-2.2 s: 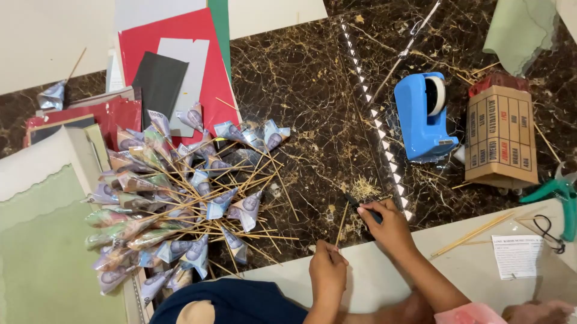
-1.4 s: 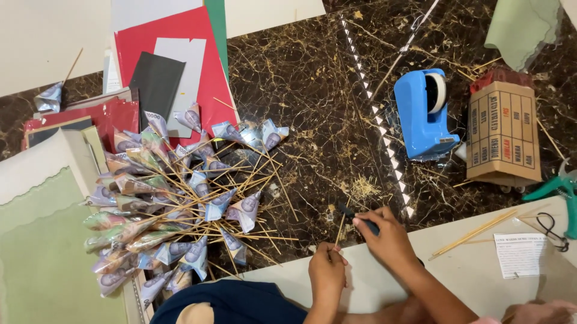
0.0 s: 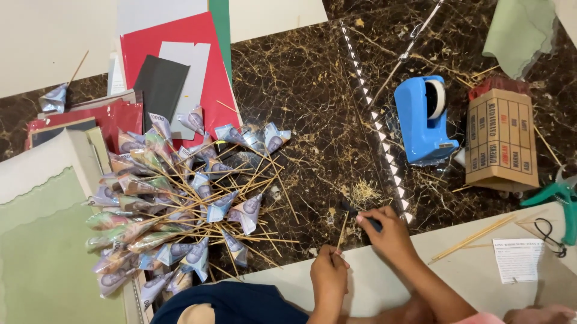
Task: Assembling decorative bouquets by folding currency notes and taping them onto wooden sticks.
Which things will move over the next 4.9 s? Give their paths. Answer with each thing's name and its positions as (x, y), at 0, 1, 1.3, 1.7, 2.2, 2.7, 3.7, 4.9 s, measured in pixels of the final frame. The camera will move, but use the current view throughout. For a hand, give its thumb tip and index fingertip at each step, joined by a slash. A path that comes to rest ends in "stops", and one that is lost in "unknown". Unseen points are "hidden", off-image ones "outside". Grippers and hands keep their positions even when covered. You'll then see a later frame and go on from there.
dark utility knife: (368, 221) (363, 220) (358, 234) (355, 213) (358, 213) (358, 213) (359, 218) (374, 214)
thin wooden stick: (342, 231) (338, 228) (338, 226) (336, 227) (337, 228) (338, 228) (336, 225) (335, 218)
left hand: (333, 257)/(342, 256) (331, 257)/(343, 256) (331, 255)/(343, 255) (329, 255)/(342, 255) (329, 257)/(343, 257) (329, 255)/(342, 256) (328, 254)/(341, 253) (322, 246)/(337, 247)
right hand: (362, 221)/(362, 215) (353, 221)/(354, 214) (348, 235)/(348, 227) (348, 213)/(349, 208) (350, 213)/(351, 208) (350, 213)/(352, 208) (350, 217)/(352, 211) (363, 212)/(366, 201)

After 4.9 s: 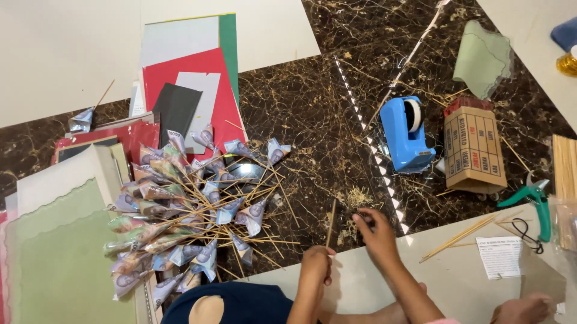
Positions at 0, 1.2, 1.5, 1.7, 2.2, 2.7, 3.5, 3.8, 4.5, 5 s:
dark utility knife: (365, 219) (475, 246) (475, 238) (472, 235) (470, 230) (483, 232) (348, 229) (364, 230) (359, 227) (355, 235)
thin wooden stick: hidden hidden hidden hidden hidden (483, 190) (331, 212) (346, 214) (338, 213) (335, 211)
left hand: (320, 252)/(334, 252) (254, 207)/(244, 201) (264, 212)/(258, 213) (269, 211)/(264, 213) (316, 222)/(316, 217) (291, 218)/(288, 212) (341, 262)/(338, 253) (350, 259)/(346, 258) (339, 243)/(341, 246) (331, 239)/(338, 242)
right hand: (355, 217)/(358, 209) (466, 238)/(468, 244) (460, 237)/(466, 245) (464, 238)/(469, 248) (460, 235)/(472, 242) (470, 215)/(470, 220) (339, 238)/(339, 237) (350, 232)/(350, 231) (351, 217)/(352, 218) (344, 234)/(351, 232)

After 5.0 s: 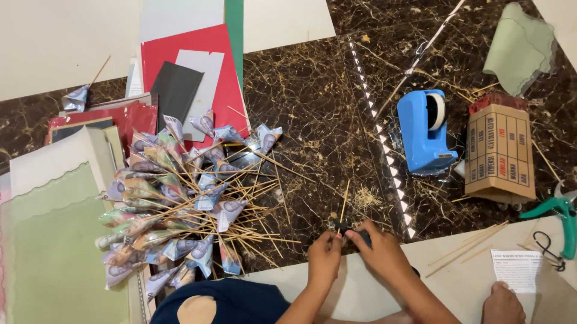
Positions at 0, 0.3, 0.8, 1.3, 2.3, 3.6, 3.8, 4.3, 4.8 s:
dark utility knife: (363, 237) (362, 241) (363, 242) (361, 245) (361, 231) (369, 214) (369, 213) (378, 214) (493, 248)
thin wooden stick: (343, 209) (342, 209) (344, 213) (344, 213) (340, 219) (345, 225) (344, 225) (341, 218) (273, 181)
left hand: (337, 239)/(343, 242) (336, 240)/(341, 244) (337, 245)/(342, 246) (337, 245)/(343, 246) (335, 253)/(343, 253) (339, 257)/(345, 258) (337, 257)/(346, 258) (332, 253)/(344, 253) (277, 208)/(282, 203)
right hand: (351, 235)/(359, 232) (349, 240)/(355, 240) (350, 240)/(356, 242) (349, 244)/(357, 245) (351, 228)/(359, 228) (357, 210)/(368, 212) (358, 209)/(368, 209) (366, 205)/(373, 210) (474, 241)/(490, 248)

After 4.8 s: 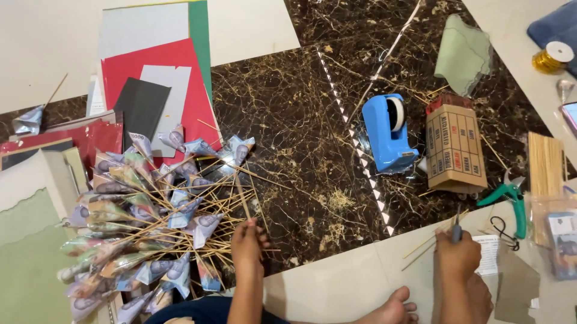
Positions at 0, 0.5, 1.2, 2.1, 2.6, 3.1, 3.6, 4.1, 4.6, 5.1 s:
dark utility knife: (456, 236) (461, 245) (422, 232) (348, 230) (338, 251) (338, 250) (337, 249) (336, 245) stops
thin wooden stick: (243, 198) (257, 206) stops
thin wooden stick: hidden hidden (400, 225) (325, 215) (315, 216) (316, 218) (316, 219) (315, 221) stops
left hand: (251, 224)/(256, 218) (234, 223)/(226, 214) (260, 228)/(255, 223) (325, 259)/(330, 257) (319, 254)/(323, 256) (318, 261)/(323, 261) (317, 262)/(322, 261) (313, 252)/(315, 256) (310, 255)/(313, 259) (311, 257)/(314, 261)
right hand: (439, 231)/(454, 236) (446, 239)/(453, 244) (405, 217)/(407, 210) (345, 217)/(334, 225) (326, 249)/(338, 251) (326, 250)/(338, 250) (325, 248)/(338, 249) (323, 244)/(337, 249) (320, 241)/(334, 237) (323, 240)/(333, 238)

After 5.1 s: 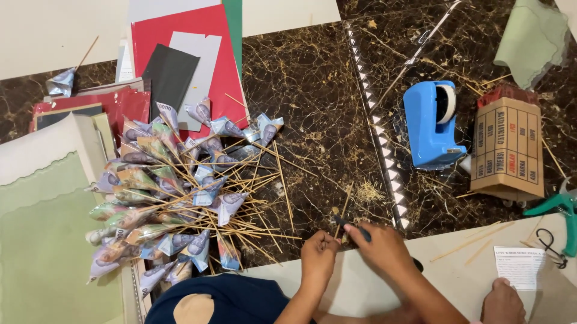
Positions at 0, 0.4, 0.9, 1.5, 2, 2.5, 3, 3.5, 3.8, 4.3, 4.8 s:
dark utility knife: (362, 232) (365, 226) (367, 222) (363, 223) (369, 217) (364, 225) (360, 229) (364, 221) (363, 223) (364, 215) (369, 204)
right hand: (350, 228)/(360, 227) (352, 221)/(363, 220) (354, 214)/(362, 218) (349, 217)/(357, 222) (356, 210)/(367, 211) (351, 219)/(361, 217) (349, 225)/(359, 223) (352, 215)/(363, 223) (351, 217)/(363, 218) (353, 211)/(366, 211) (358, 197)/(371, 210)

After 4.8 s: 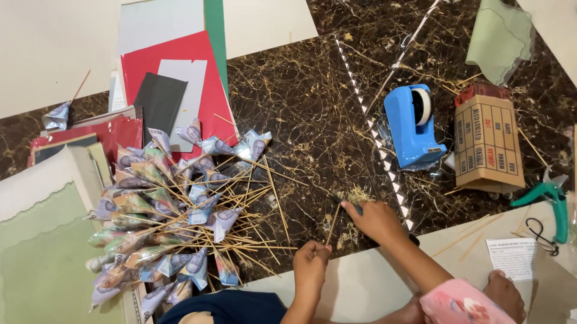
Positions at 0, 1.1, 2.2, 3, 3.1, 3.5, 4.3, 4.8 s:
dark utility knife: (357, 209) (352, 226) (357, 213) (361, 209) (361, 208) (360, 207) (356, 235) (356, 233)
right hand: (345, 203)/(361, 215) (340, 220)/(354, 223) (351, 210)/(359, 212) (352, 208)/(357, 208) (352, 208)/(357, 208) (351, 206)/(356, 208) (343, 235)/(346, 232) (344, 231)/(346, 233)

